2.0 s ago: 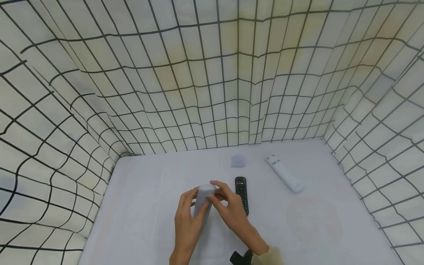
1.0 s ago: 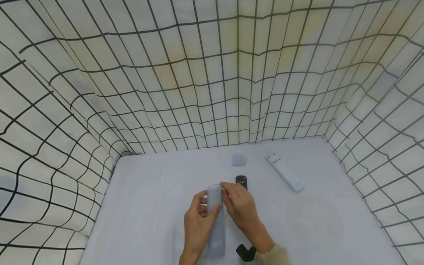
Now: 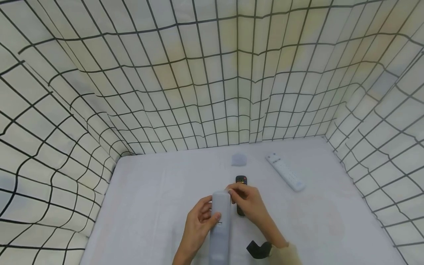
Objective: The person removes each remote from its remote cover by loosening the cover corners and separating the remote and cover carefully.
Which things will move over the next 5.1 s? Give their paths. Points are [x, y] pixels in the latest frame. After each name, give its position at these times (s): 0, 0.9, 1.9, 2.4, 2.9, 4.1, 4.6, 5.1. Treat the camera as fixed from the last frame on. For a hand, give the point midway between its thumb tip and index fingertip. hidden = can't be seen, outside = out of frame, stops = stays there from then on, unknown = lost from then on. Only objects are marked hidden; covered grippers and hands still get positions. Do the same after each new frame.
white remote with colored buttons: [221, 227] [223, 229] [224, 217] [226, 218] [228, 223] [228, 219] [222, 209] [217, 207]
translucent remote cover: [221, 227] [223, 229] [224, 217] [226, 218] [228, 223] [228, 219] [222, 209] [217, 207]
left hand: [211, 203] [214, 205] [211, 195] [210, 197] [206, 194] [209, 198] [207, 197] [201, 197]
right hand: [219, 191] [221, 196] [218, 203] [218, 204] [219, 208] [221, 210] [217, 206] [212, 203]

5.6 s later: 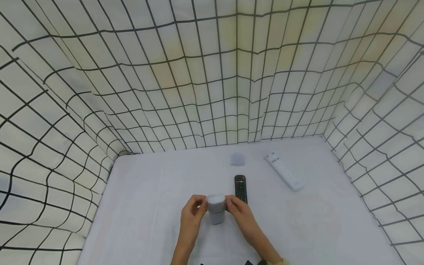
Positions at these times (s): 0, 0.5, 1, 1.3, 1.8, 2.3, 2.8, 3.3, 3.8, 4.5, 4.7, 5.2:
white remote with colored buttons: [216, 208] [215, 209] [214, 207] [214, 208] [214, 209] [214, 210] [214, 208] [214, 206] [216, 205] [220, 201] [225, 197] [233, 190]
translucent remote cover: [216, 208] [215, 209] [214, 208] [214, 209] [214, 210] [215, 213] [215, 215] [216, 216] [216, 217] [218, 216] [219, 215] [224, 206]
left hand: [201, 198] [199, 199] [198, 199] [198, 201] [198, 203] [198, 206] [199, 208] [199, 210] [200, 208] [203, 205] [202, 202] [209, 207]
right hand: [215, 199] [214, 199] [212, 198] [213, 198] [213, 201] [215, 204] [216, 207] [216, 210] [216, 209] [213, 198] [218, 192] [227, 182]

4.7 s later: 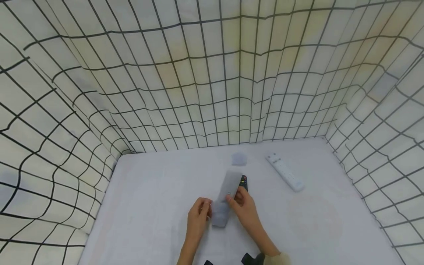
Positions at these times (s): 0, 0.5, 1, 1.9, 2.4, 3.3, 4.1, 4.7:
white remote with colored buttons: [227, 197] [235, 189] [236, 187] [238, 188] [239, 188] [239, 192] stops
translucent remote cover: [221, 213] [226, 205] [227, 203] [231, 205] [232, 206] [227, 204] [220, 202] [223, 203]
left hand: [204, 201] [210, 206] [216, 211] [219, 216] [219, 219] [212, 209] [206, 210] [208, 213]
right hand: [220, 191] [229, 181] [232, 178] [234, 176] [236, 175] [236, 182] [238, 182] [240, 179]

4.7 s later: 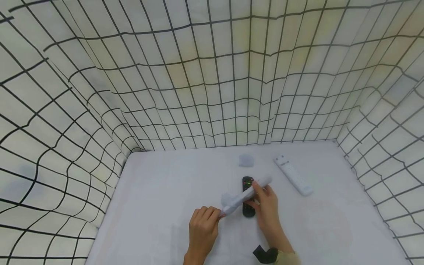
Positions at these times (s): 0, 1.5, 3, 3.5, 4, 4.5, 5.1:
white remote with colored buttons: [246, 196] [251, 194] [228, 210] [227, 216] [224, 218] [223, 218] [225, 221]
translucent remote cover: [229, 204] [231, 206] [206, 187] [214, 189] [209, 191] stops
left hand: [214, 213] [214, 217] [193, 186] [200, 183] [195, 182] stops
right hand: [246, 180] [252, 177] [234, 211] [227, 220] [223, 221] [224, 224] [224, 226]

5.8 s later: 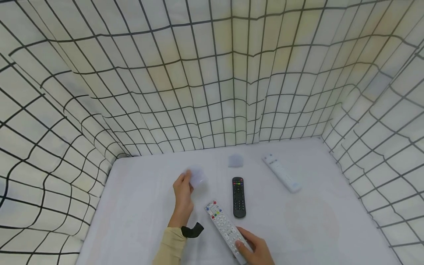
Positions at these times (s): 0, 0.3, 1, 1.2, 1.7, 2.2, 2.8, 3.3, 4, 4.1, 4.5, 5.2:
white remote with colored buttons: [227, 231] [229, 232] [230, 233] [230, 232] [230, 229] [229, 218] [227, 209] [219, 211] [204, 202] [203, 202] stops
translucent remote cover: [197, 177] [202, 169] [206, 164] [205, 164] stops
left hand: [183, 174] [189, 165] [192, 160] [194, 158] [192, 157] [187, 160] [202, 192] [204, 197] [190, 195] [189, 195] [186, 195] [188, 190]
right hand: [225, 233] [228, 232] [228, 233] [228, 232] [229, 229] [228, 220] [226, 212] [219, 214] [201, 206] [200, 205] [196, 205] [205, 198]

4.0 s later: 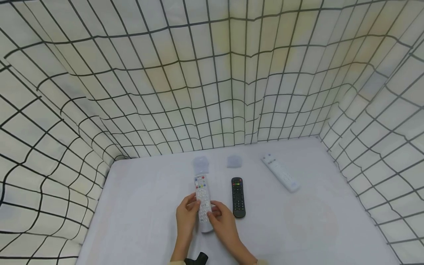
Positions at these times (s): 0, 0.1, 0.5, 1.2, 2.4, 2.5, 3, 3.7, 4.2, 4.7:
slim white remote in cover: [280, 172] [280, 172] [280, 172] [280, 172] [280, 172] [280, 172] [278, 171] [280, 173] [281, 177] [279, 189]
left hand: [190, 196] [188, 196] [185, 196] [187, 191] [253, 174] [256, 173] [265, 171] [265, 173] [272, 176] [272, 189]
right hand: [201, 207] [200, 206] [196, 206] [204, 199] [269, 175] [272, 174] [275, 175] [277, 177] [278, 182] [276, 192]

